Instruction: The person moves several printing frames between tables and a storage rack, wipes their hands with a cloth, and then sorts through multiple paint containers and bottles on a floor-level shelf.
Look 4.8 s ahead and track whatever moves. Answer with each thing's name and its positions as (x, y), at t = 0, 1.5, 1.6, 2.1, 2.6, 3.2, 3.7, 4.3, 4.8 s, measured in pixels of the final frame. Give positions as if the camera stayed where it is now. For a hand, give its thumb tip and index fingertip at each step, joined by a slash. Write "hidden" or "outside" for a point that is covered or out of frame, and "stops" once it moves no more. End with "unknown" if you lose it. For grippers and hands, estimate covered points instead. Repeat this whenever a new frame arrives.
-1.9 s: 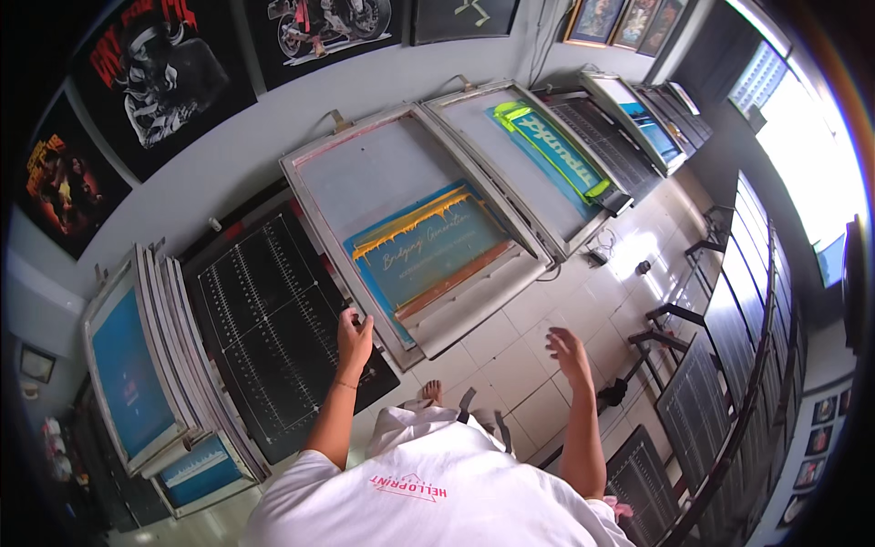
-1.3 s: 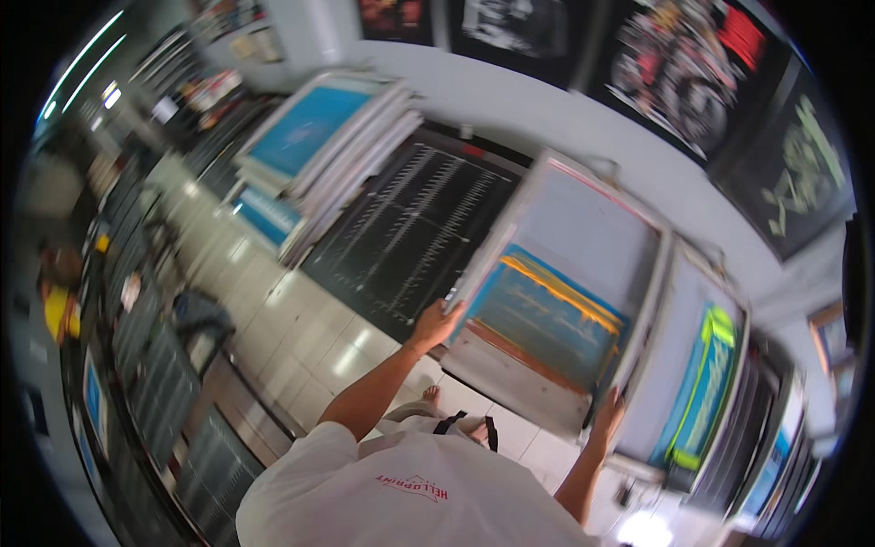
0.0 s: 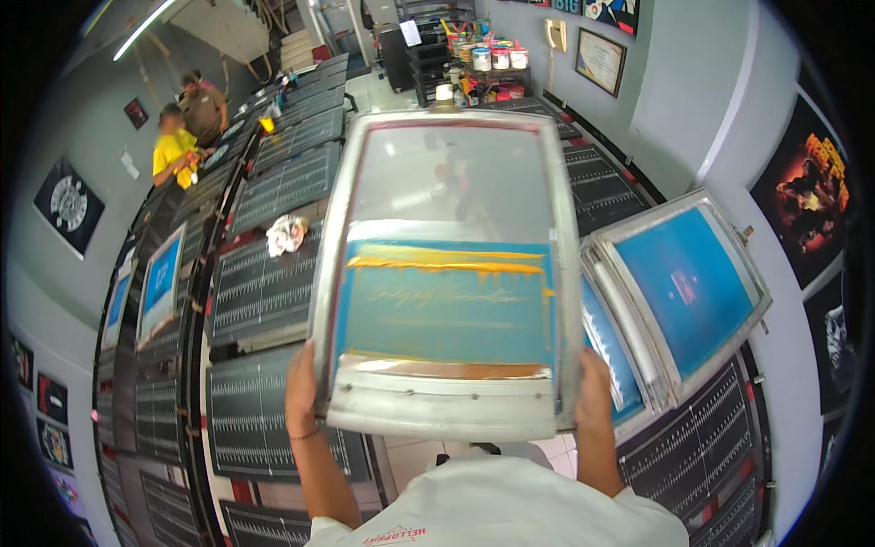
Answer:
large printing frame with yellow-orange ink: (448, 271) (505, 117) (504, 117) (507, 121) (506, 114) (510, 115) (506, 111) (521, 115) (521, 115)
left hand: (305, 347)/(314, 345) (458, 107)/(457, 119) (456, 108)/(455, 120) (449, 114)/(453, 125) (431, 125)/(447, 129) (443, 122)/(455, 123) (439, 113)/(452, 119) (442, 153)/(440, 159) (510, 270)/(510, 279)
right hand: (582, 353)/(574, 347) (512, 175)/(506, 178) (511, 172)/(505, 175) (508, 180)/(507, 189) (472, 189)/(481, 181) (481, 187)/(490, 179) (483, 174)/(491, 173) (465, 268)/(466, 271) (450, 388)/(453, 381)

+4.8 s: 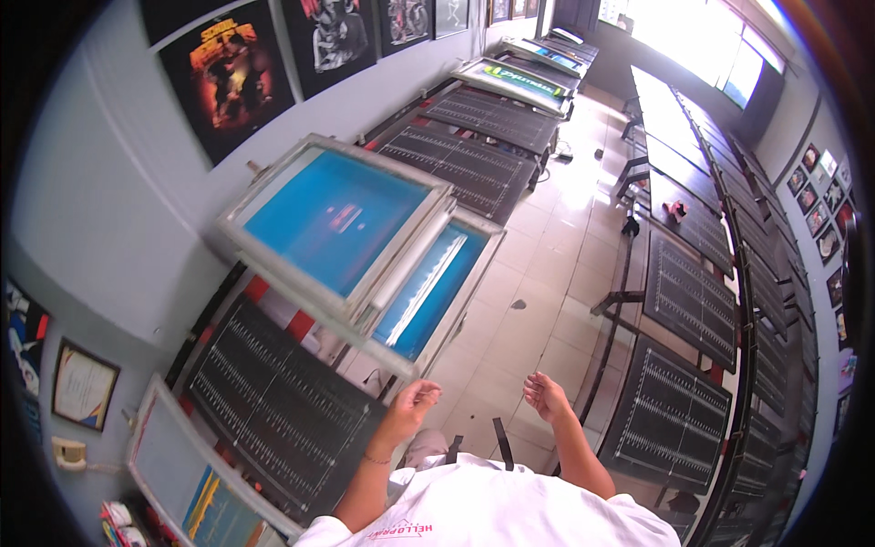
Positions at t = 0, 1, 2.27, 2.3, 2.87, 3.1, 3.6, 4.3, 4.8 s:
printing frame with neon green ink: (517, 85) (517, 85) (516, 89) (516, 88) (519, 98) (540, 136) (590, 309) (315, 480) (233, 502)
left hand: (435, 394)/(438, 391) (535, 169)/(537, 174) (522, 104)/(525, 120) (522, 103)/(524, 118) (555, 130)/(549, 147) (599, 176)/(588, 197) (688, 356)/(667, 377) outside outside
right hand: (538, 372)/(529, 378) (626, 216)/(623, 221) (537, 89)/(539, 96) (536, 88)/(538, 95) (522, 79)/(514, 88) (514, 98)/(507, 109) (493, 244)/(487, 257) (365, 350)/(359, 357) (288, 418)/(290, 423)

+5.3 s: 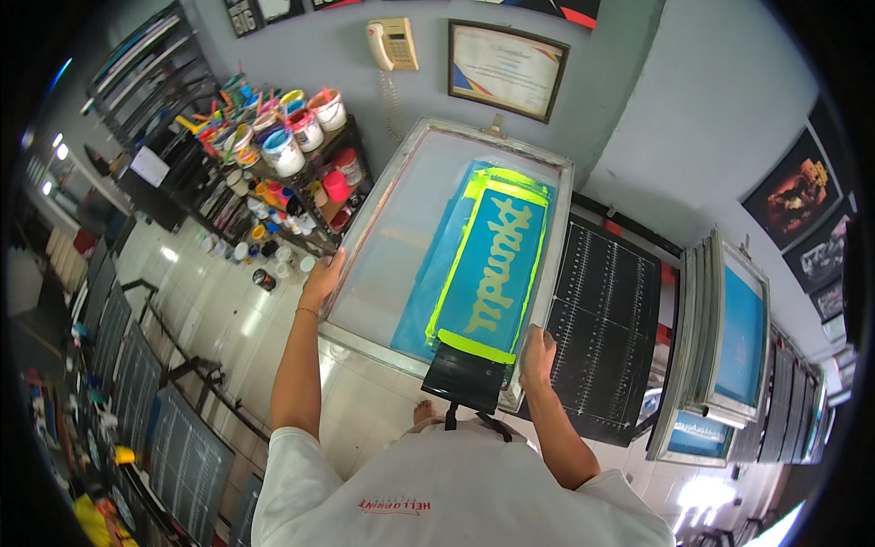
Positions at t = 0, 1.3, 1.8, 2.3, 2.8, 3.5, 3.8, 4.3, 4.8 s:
printing frame with neon green ink: (451, 254) (450, 246) (438, 256) (314, 250) (136, 332) (73, 261) (74, 227) (78, 206) (80, 210)
left hand: (341, 246)/(337, 262) (339, 234)/(337, 242) (329, 237)/(334, 257) (202, 423)/(221, 407) (160, 409)/(163, 395) (73, 307)/(76, 301) (67, 273)/(69, 268) (64, 254)/(69, 247) (61, 260)/(67, 255)
right hand: (535, 325)/(527, 330) (519, 316)/(525, 321) (531, 301)/(522, 302) (449, 248)/(448, 253) (202, 284)/(207, 292) (101, 225)/(108, 238) (93, 203)/(98, 211) (85, 206)/(91, 203) (81, 227)/(88, 219)

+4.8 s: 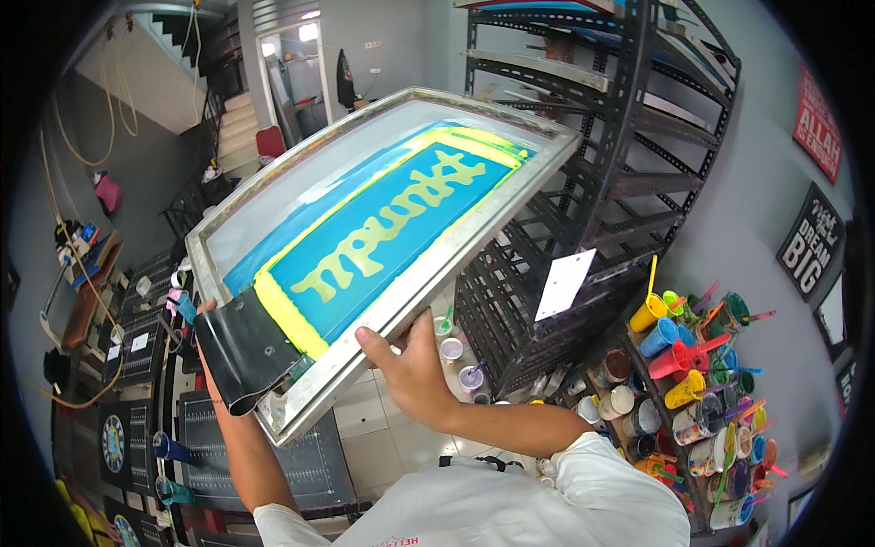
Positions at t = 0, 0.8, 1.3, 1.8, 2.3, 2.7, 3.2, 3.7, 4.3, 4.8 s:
printing frame with neon green ink: (369, 232) (456, 164) (532, 129) (558, 129) (553, 130) (556, 136) hidden hidden hidden hidden
left hand: (207, 301)/(238, 301) (299, 179)/(311, 179) (455, 112)/(464, 113) (504, 112)/(515, 113) (505, 117)/(515, 120) (488, 110)/(510, 125) (563, 436)/(563, 435) outside unknown
right hand: (363, 334)/(389, 298) (470, 197)/(483, 199) (587, 166)/(576, 171) (598, 233)/(600, 234) (583, 289)/(586, 291) (567, 334)/(572, 338) (561, 535)/(554, 537) outside unknown

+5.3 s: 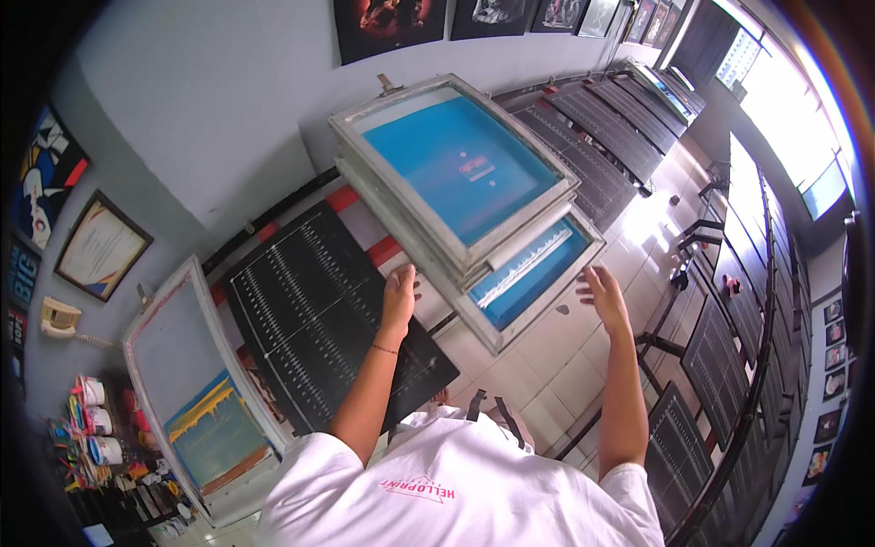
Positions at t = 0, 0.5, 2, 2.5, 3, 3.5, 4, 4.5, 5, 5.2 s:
small blue printing frame with pink logo: (458, 164) (469, 159) (569, 105) (559, 116) (556, 120) (555, 121) (559, 119) (604, 96) (605, 106) (581, 113)
small printing frame with orange ink and small lettering: hidden hidden (619, 173) (599, 174) (597, 176) (596, 178) (578, 155) (556, 132) stops
left hand: (410, 265)/(414, 266) (397, 225)/(398, 235) (535, 130)/(525, 147) (536, 135)/(529, 149) (530, 148)/(523, 160) (532, 148)/(521, 160) (552, 137)/(524, 156) (610, 119)/(591, 119) (595, 131)/(578, 136) (565, 137)/(546, 151)
right hand: (589, 268)/(582, 272) (542, 147)/(536, 164) (624, 116)/(617, 117) (606, 134)/(600, 130) (599, 136)/(592, 134) (596, 136)/(590, 138) (591, 128)/(588, 131) (638, 122)/(634, 125) (636, 132)/(631, 137) (606, 128)/(603, 134)

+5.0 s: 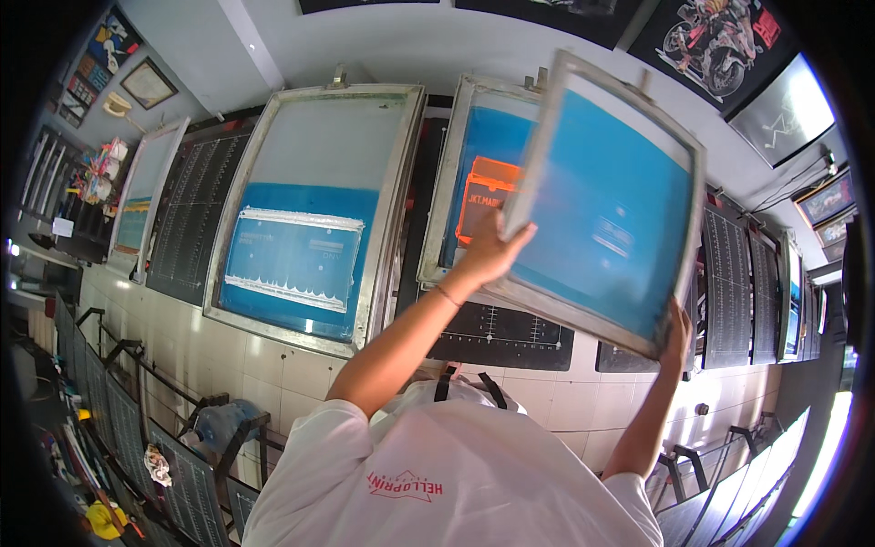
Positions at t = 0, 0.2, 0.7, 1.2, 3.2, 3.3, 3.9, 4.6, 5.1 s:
small blue printing frame with pink logo: (608, 208) (547, 187) (535, 187) (538, 187) (622, 226) (613, 222) (531, 177) stops
small printing frame with orange ink and small lettering: (499, 191) (499, 191) (499, 191) hidden (583, 352) (575, 344) hidden hidden hidden
left hand: (535, 229)/(518, 219) (470, 201)/(453, 205) (444, 200)/(438, 199) (458, 191)/(441, 199) (549, 232)/(530, 244) (539, 226)/(519, 243) (452, 195)/(440, 209) (422, 198)/(422, 204) (463, 190)/(443, 207)
right hand: (674, 302)/(667, 300) (630, 254)/(625, 260) (625, 242)/(617, 242) (629, 239)/(617, 239) (694, 311)/(686, 305) (688, 300)/(680, 294) (625, 232)/(617, 230) (605, 221)/(612, 224) (622, 220)/(614, 219)

